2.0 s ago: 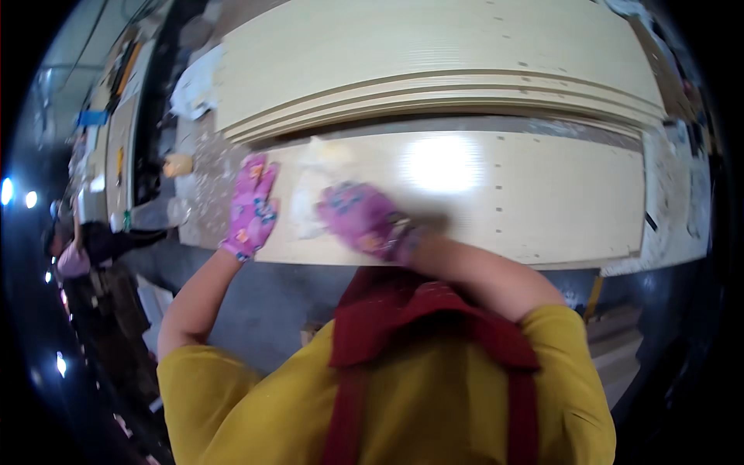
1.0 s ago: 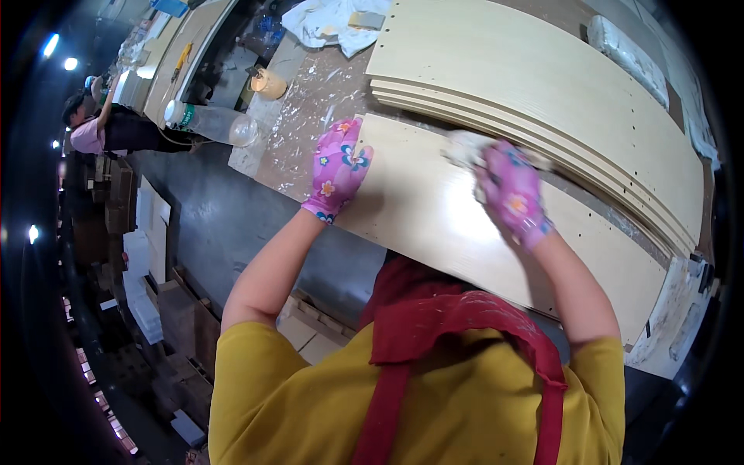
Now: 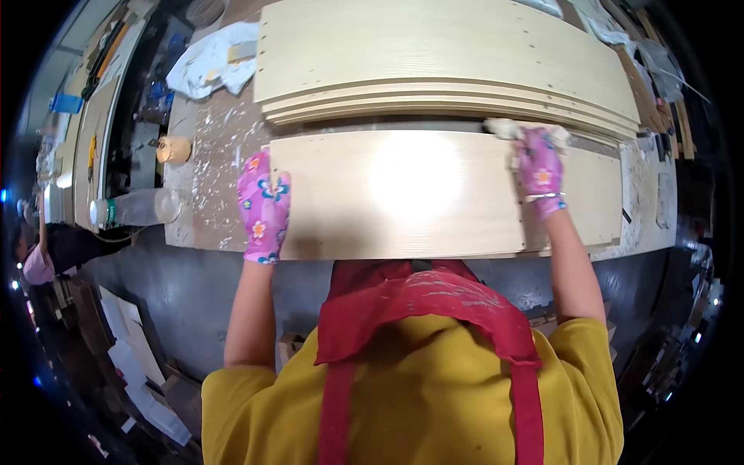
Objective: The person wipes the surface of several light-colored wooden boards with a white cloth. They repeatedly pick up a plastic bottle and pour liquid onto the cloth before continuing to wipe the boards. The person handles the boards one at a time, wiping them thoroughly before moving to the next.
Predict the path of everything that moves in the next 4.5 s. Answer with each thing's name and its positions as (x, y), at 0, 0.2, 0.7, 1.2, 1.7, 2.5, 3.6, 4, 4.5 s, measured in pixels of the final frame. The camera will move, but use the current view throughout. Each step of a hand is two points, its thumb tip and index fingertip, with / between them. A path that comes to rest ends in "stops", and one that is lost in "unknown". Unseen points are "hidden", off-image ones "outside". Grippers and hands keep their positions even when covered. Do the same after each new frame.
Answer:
white wiping cloth: (521, 134) (613, 178) (610, 169) (647, 172) (674, 196) (583, 166) (640, 165) (615, 174) (607, 192)
light wooden board with drilled holes: (459, 193) (459, 193) (452, 190) (460, 179) (439, 188) (442, 164) (507, 161) (512, 150) (512, 144)
left hand: (283, 177)/(264, 153) (277, 174)/(261, 153) (256, 161)/(249, 150) (233, 171)/(229, 164) (229, 219)/(217, 191) (190, 214)/(185, 194) (514, 203)/(514, 168) (505, 197)/(500, 164) (503, 191)/(499, 158)
right hand: (520, 142)/(525, 130) (618, 177)/(620, 177) (616, 158)/(610, 155) (642, 185)/(644, 179) (634, 206)/(635, 195) (589, 263)/(600, 199) (640, 182)/(638, 172) (630, 187)/(625, 173) (618, 189)/(620, 178)

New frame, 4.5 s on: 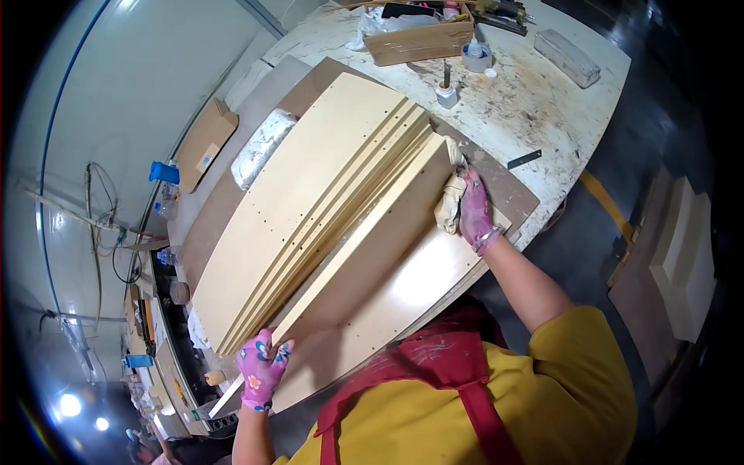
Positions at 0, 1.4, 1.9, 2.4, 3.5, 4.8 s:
white wiping cloth: (451, 192) (232, 373) (245, 403) (177, 297) (235, 390) (472, 286)
light wooden board with drilled holes: (360, 250) (286, 331) (288, 297) (294, 283) (311, 304) (344, 313)
left hand: (290, 342)/(273, 331) (264, 356)/(262, 355) (271, 358)/(262, 350) (262, 339)/(251, 333) (269, 350)/(254, 346) (283, 338)/(276, 324)
right hand: (461, 171)/(451, 161) (227, 371)/(232, 366) (229, 398)/(235, 395) (192, 310)/(177, 287) (202, 372)/(209, 371) (475, 250)/(474, 248)

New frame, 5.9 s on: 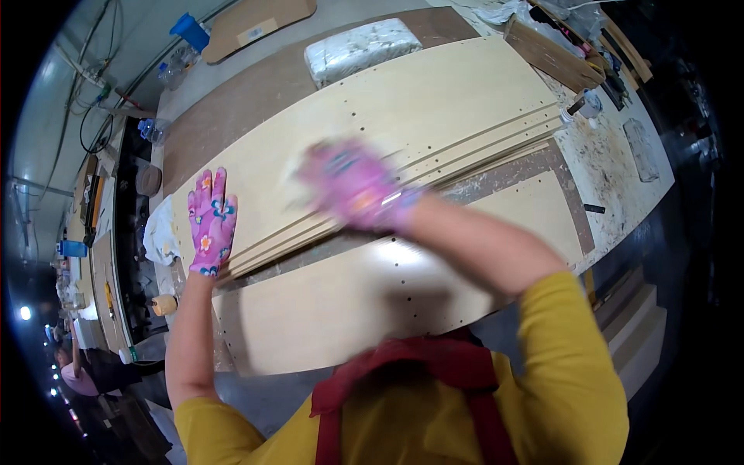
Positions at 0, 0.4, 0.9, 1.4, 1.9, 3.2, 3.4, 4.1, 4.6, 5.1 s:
white wiping cloth: (308, 172) (513, 53) (546, 64) (302, 113) (499, 57) (312, 143) (500, 56) (214, 163) (353, 86) (350, 91)
left hand: (235, 193)/(225, 164) (233, 202)/(225, 170) (232, 202)/(225, 169) (227, 202)/(223, 168) (232, 200)/(227, 168) (215, 213)/(202, 188) (192, 238)/(187, 227) (201, 225)/(203, 213) (197, 183)/(195, 165) (227, 159)/(232, 157)
right hand: (343, 185)/(330, 160) (483, 56)/(486, 56) (525, 53)/(531, 55) (302, 167)/(299, 140) (485, 70)/(489, 59) (347, 158)/(340, 132) (482, 73)/(488, 62) (221, 178)/(223, 157) (347, 111)/(358, 85) (343, 117)/(353, 90)

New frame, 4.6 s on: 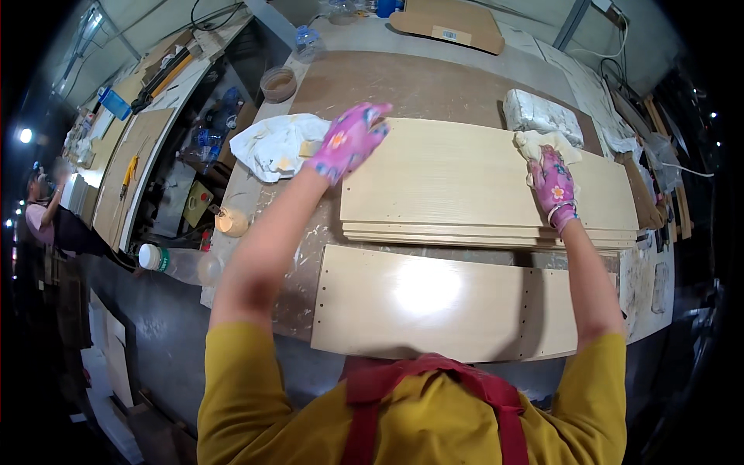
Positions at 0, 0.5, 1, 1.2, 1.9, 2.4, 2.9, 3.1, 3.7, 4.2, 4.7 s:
white wiping cloth: (544, 146) (544, 150) (536, 146) (535, 158) (413, 121) (433, 126) (424, 147) (353, 197) (486, 155) (484, 156) (490, 149)
left hand: (386, 129)/(384, 110) (412, 127)/(412, 129) (416, 126)/(404, 128) (400, 119)/(389, 125) (385, 113)/(379, 119) (383, 112)/(377, 114) (385, 112)/(382, 108) (386, 111)/(379, 114) (375, 195)/(356, 137) (360, 193)/(359, 146) (428, 219)/(437, 193)
right hand: (533, 161)/(543, 146) (532, 165)/(542, 149) (531, 168)/(537, 154) (535, 174)/(540, 164) (415, 128)/(416, 122) (431, 149)/(431, 147) (414, 183)/(409, 177) (353, 234)/(354, 223) (501, 161)/(509, 160) (500, 161)/(507, 159) (508, 139)/(506, 141)

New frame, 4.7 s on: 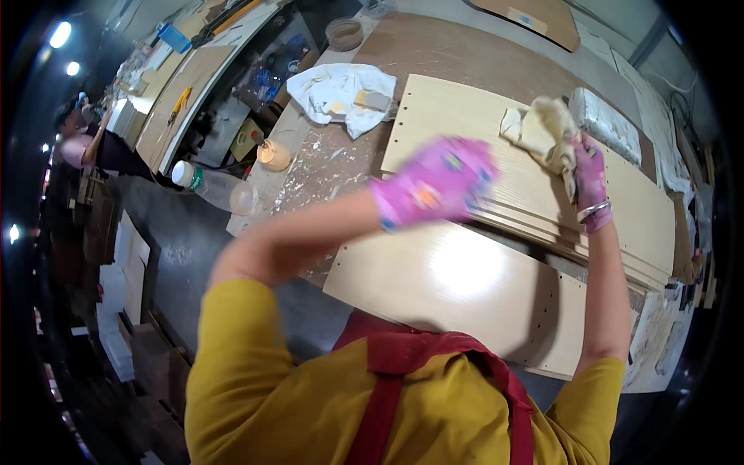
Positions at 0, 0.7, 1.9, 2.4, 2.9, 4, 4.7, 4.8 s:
white wiping cloth: (544, 136) (405, 88) (560, 175) (620, 293) (602, 284) (549, 366) (560, 313) (613, 357)
light wooden board with drilled holes: (546, 163) (546, 163) (546, 163) (546, 163) (567, 165) (494, 263) (488, 271) (488, 271)
left hand: (469, 190)/(482, 166) (520, 193)/(526, 172) (554, 125)/(535, 111) (545, 110)/(518, 108) (594, 135)/(566, 109) (457, 318)/(477, 291) (460, 269)/(482, 237) (462, 269)/(481, 237)
right hand: (564, 130)/(561, 132) (419, 97)/(418, 88) (551, 206)/(558, 198) (634, 290)/(629, 284) (616, 264)/(616, 266) (571, 345)/(563, 342) (548, 344)/(556, 330) (604, 355)/(609, 344)

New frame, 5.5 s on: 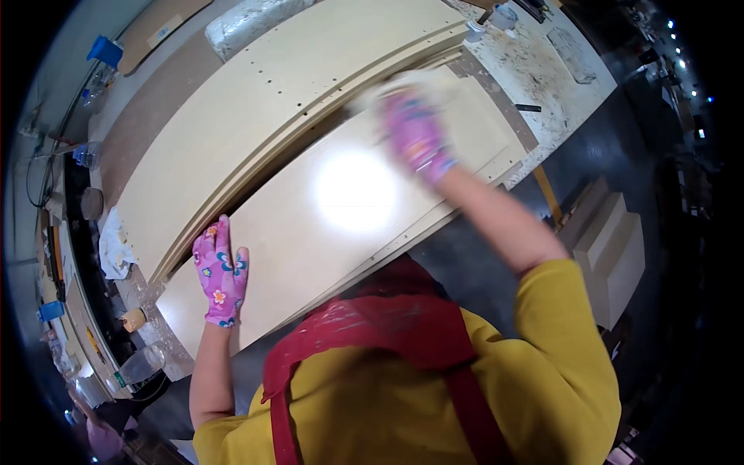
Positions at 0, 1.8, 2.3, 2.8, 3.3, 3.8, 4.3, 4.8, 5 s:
white wiping cloth: (395, 95) (365, 152) (267, 230) (227, 311) (237, 296) (234, 294) (196, 335) (264, 227) (269, 202)
clear plastic bottle with green label: (139, 366) (139, 366) (139, 366) (185, 325) (160, 320) (147, 328) (157, 347) (136, 355) (137, 359)
left hand: (242, 250)/(223, 216) (169, 380)/(170, 375) (140, 349)/(127, 369) (191, 340)/(167, 311) (159, 321)/(160, 287) (144, 323)/(149, 294) (170, 353)/(144, 332) (136, 346)/(128, 355) (143, 352)/(132, 361)
right hand: (398, 129)/(399, 117) (370, 160)/(361, 144) (269, 238)/(254, 223) (205, 282)/(198, 288) (236, 267)/(218, 270) (233, 268)/(216, 269) (190, 309)/(184, 328) (304, 202)/(280, 213) (292, 194)/(281, 182)

